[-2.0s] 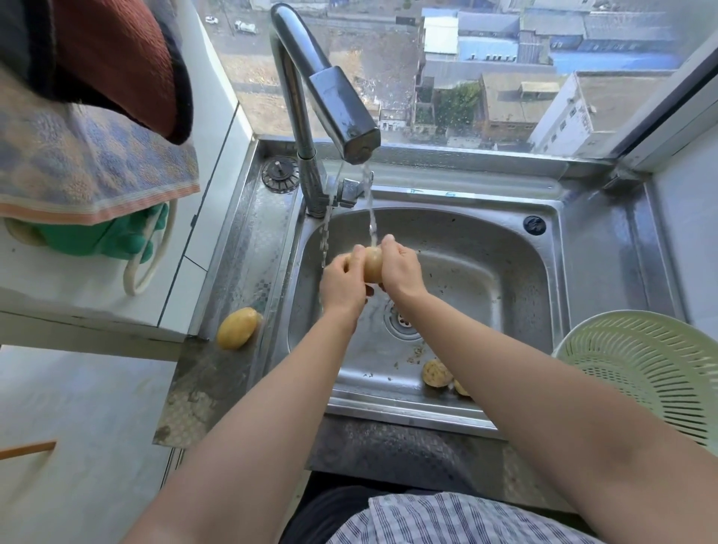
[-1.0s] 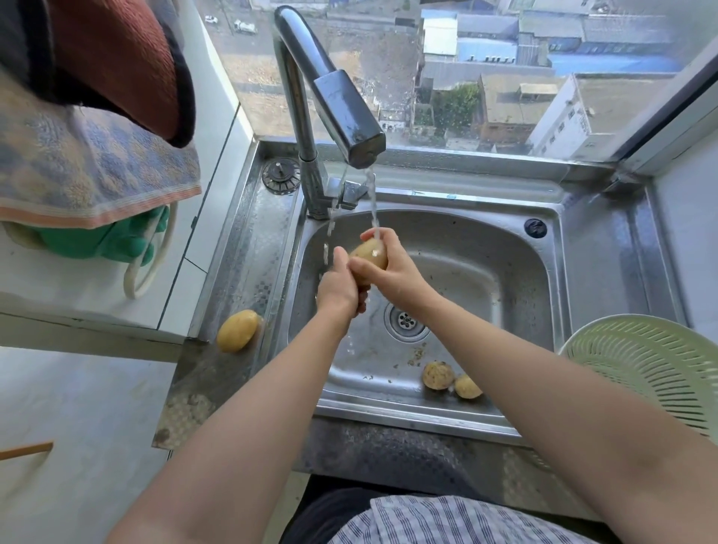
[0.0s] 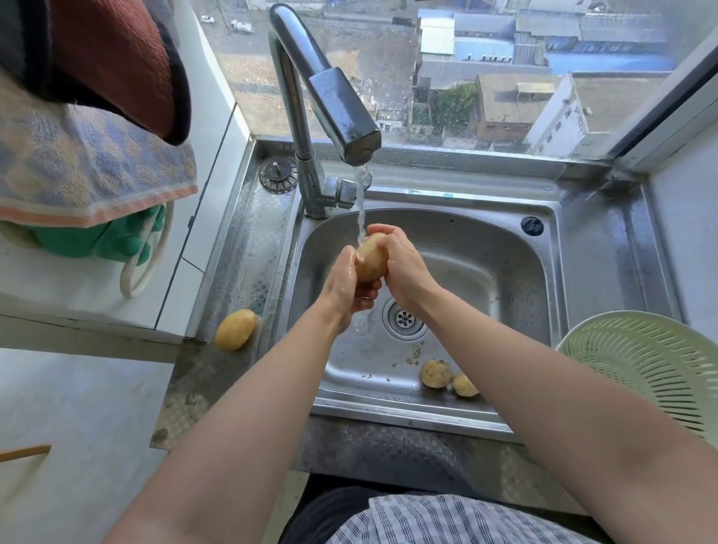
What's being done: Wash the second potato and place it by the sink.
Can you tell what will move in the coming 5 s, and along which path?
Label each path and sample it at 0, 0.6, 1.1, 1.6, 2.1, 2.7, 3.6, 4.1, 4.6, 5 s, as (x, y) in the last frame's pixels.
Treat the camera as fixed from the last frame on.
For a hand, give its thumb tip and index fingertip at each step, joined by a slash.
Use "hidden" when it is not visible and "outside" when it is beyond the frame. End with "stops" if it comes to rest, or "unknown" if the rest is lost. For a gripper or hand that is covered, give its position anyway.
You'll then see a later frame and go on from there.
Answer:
long yellow potato: (371, 258) (369, 253) (356, 256) (382, 263) (371, 249) (345, 255) (359, 257) (354, 262) (348, 257) (347, 253)
left hand: (357, 254)/(380, 273) (339, 248)/(364, 276) (338, 258)/(356, 272) (355, 260)/(376, 270) (337, 240)/(359, 269) (340, 221)/(349, 236) (339, 232)/(364, 250) (329, 238)/(357, 256) (320, 241)/(358, 255) (330, 243)/(357, 265)
right hand: (379, 243)/(367, 233) (359, 233)/(366, 237) (345, 247)/(347, 243) (388, 235)/(380, 243) (356, 232)/(367, 230) (357, 231)/(339, 278) (354, 248)/(347, 246) (369, 235)/(350, 243) (354, 234)/(341, 232) (365, 238)/(342, 238)

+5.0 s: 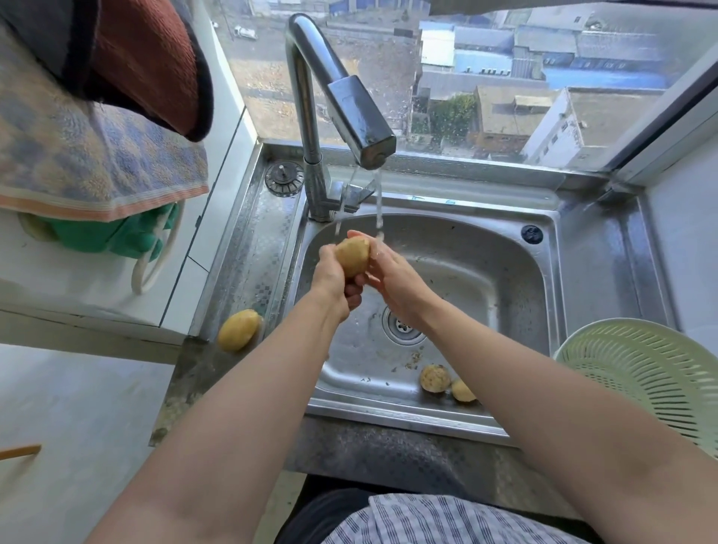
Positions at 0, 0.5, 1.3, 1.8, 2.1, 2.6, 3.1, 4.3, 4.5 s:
long yellow potato: (352, 256) (364, 266) (364, 258) (366, 260) (374, 253) (378, 254) (376, 261) (367, 255) (360, 251)
left hand: (335, 246)/(362, 267) (347, 262)/(362, 280) (332, 257)/(359, 277) (357, 245)/(369, 246) (359, 236)/(372, 245) (349, 246)/(359, 254) (349, 244)/(369, 255) (345, 225)/(360, 220) (356, 224)/(356, 231)
right hand: (371, 241)/(347, 241) (363, 232)/(359, 251) (364, 235)/(364, 244) (379, 232)/(371, 245) (386, 233)/(378, 238) (399, 239)/(386, 243) (394, 241)/(378, 246) (359, 230)/(355, 245) (366, 221)/(350, 240)

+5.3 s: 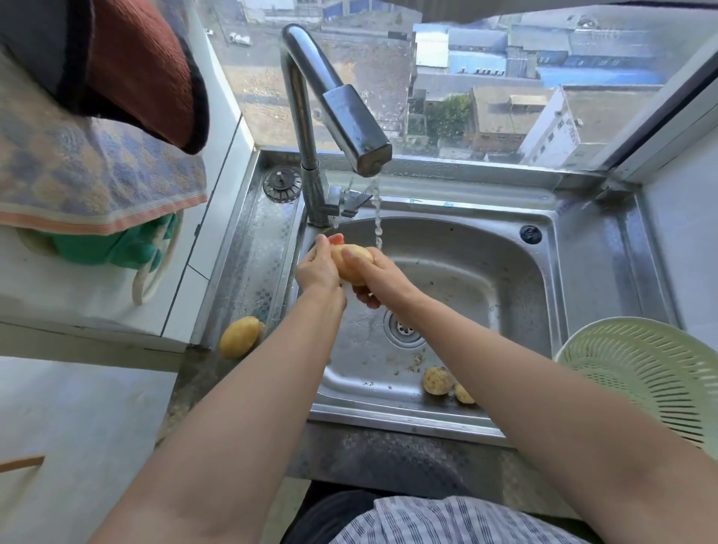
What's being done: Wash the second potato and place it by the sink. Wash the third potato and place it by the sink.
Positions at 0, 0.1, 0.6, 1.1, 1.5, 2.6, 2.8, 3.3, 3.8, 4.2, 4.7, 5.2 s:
long yellow potato: (352, 262) (356, 262) (353, 263) (366, 268) (336, 316) (254, 300) stops
speckled yellow potato: (438, 381) (438, 381) (438, 381) (438, 381) (438, 381) (438, 381) (437, 379) (390, 312) (364, 273) stops
left hand: (325, 235)/(344, 241) (341, 236)/(351, 243) (337, 243)/(359, 250) (328, 249)/(349, 268) (291, 297)/(298, 293) (359, 326)/(362, 334) (373, 335)/(370, 345) (361, 303)/(366, 306) (360, 256)/(370, 269) (366, 252)/(368, 263) (360, 260)/(365, 261) (351, 258)/(368, 255)
right hand: (342, 251)/(343, 267) (361, 241)/(353, 264) (357, 240)/(366, 253) (347, 252)/(368, 260) (328, 302)/(338, 319) (409, 334)/(410, 338) (423, 374)/(423, 359) (382, 308)/(385, 318) (365, 254)/(351, 284) (387, 252)/(365, 286) (387, 247)/(367, 287) (357, 271)/(355, 269)

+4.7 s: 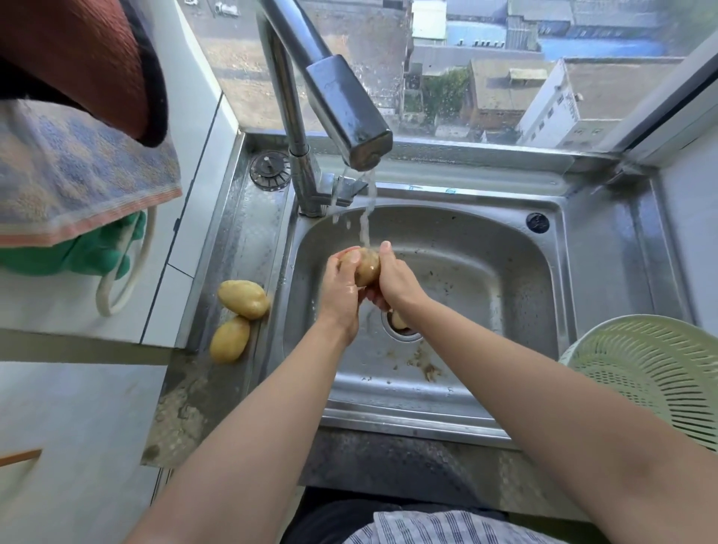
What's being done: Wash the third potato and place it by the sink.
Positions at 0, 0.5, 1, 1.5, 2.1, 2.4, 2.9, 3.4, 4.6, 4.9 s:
left hand: (356, 254)/(363, 255) (347, 253)/(365, 248) (339, 254)/(362, 251) (342, 252)/(364, 247) (343, 252)/(366, 249) (346, 256)/(369, 252) (344, 253)/(367, 249) (341, 253)/(364, 248) (355, 257)/(377, 257) (359, 257)/(375, 247)
right hand: (385, 239)/(365, 283) (353, 267)/(351, 264) (351, 265)/(345, 268) (356, 260)/(346, 259) (357, 265)/(347, 263) (358, 267)/(350, 262) (360, 264)/(351, 263) (355, 271)/(346, 272) (367, 255)/(364, 263) (362, 251)/(361, 256)

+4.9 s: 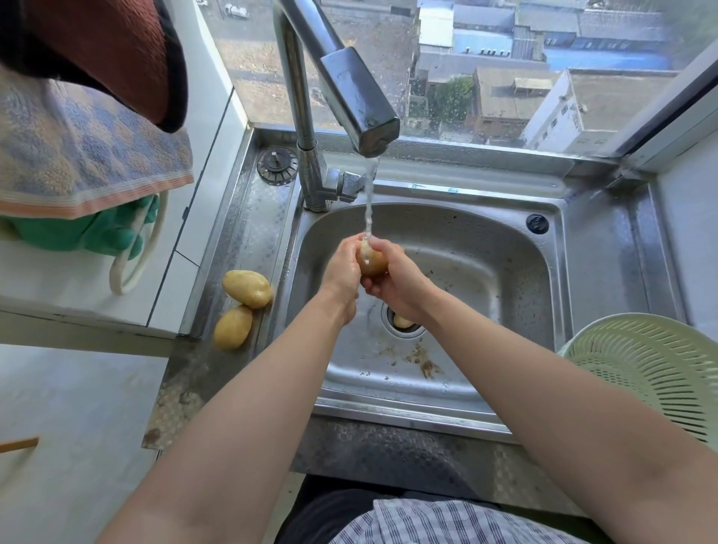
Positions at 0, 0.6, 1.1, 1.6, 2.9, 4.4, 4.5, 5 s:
speckled yellow potato: (371, 259) (368, 267) (360, 268) (367, 256) (364, 246) (357, 250) (355, 252) (352, 255)
left hand: (361, 250)/(378, 241) (354, 247)/(375, 244) (335, 241)/(356, 254) (346, 241)/(363, 251) (344, 242)/(365, 260) (356, 225)/(363, 240) (333, 233)/(353, 243) (337, 245)/(356, 257)
right hand: (365, 244)/(363, 250) (360, 252)/(363, 256) (363, 245)/(349, 259) (357, 244)/(359, 244) (349, 231)/(344, 239) (378, 229)/(364, 252) (379, 236)/(372, 248) (352, 238)/(337, 242)

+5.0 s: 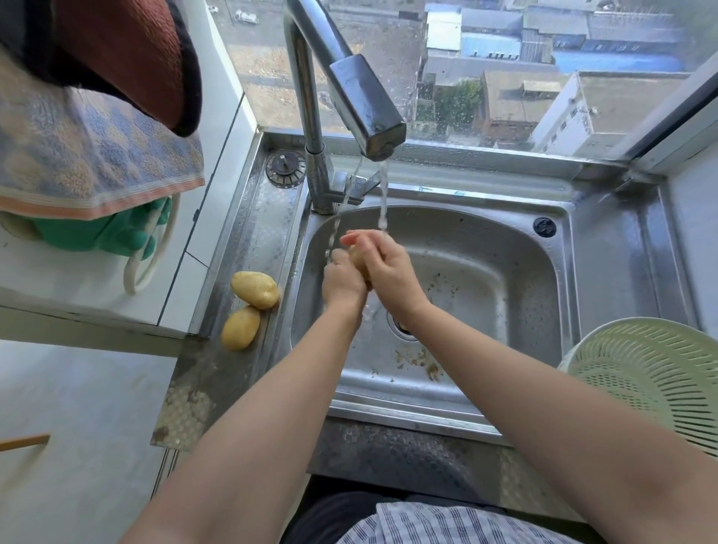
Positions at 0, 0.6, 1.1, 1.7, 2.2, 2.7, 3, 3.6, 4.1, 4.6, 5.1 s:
speckled yellow potato: (359, 257) (378, 269) (361, 265) (351, 261) (367, 252) (367, 258) (371, 267) (365, 246) (358, 239) (369, 260) (275, 325)
left hand: (344, 247)/(363, 259) (374, 235)/(363, 258) (344, 238)/(365, 249) (318, 237)/(357, 251) (348, 246)/(374, 266) (352, 259)/(368, 275) (352, 272)/(369, 281) (339, 228)/(368, 261) (336, 246)/(345, 257) (361, 252)/(369, 250) (238, 333)/(250, 322)
right hand: (358, 240)/(344, 244) (392, 246)/(373, 257) (374, 236)/(351, 254) (361, 278)/(355, 251) (378, 226)/(354, 245) (379, 237)/(354, 245) (374, 240)/(359, 245) (379, 217)/(353, 232) (377, 213)/(356, 237) (378, 236)/(365, 263) (267, 346)/(277, 312)

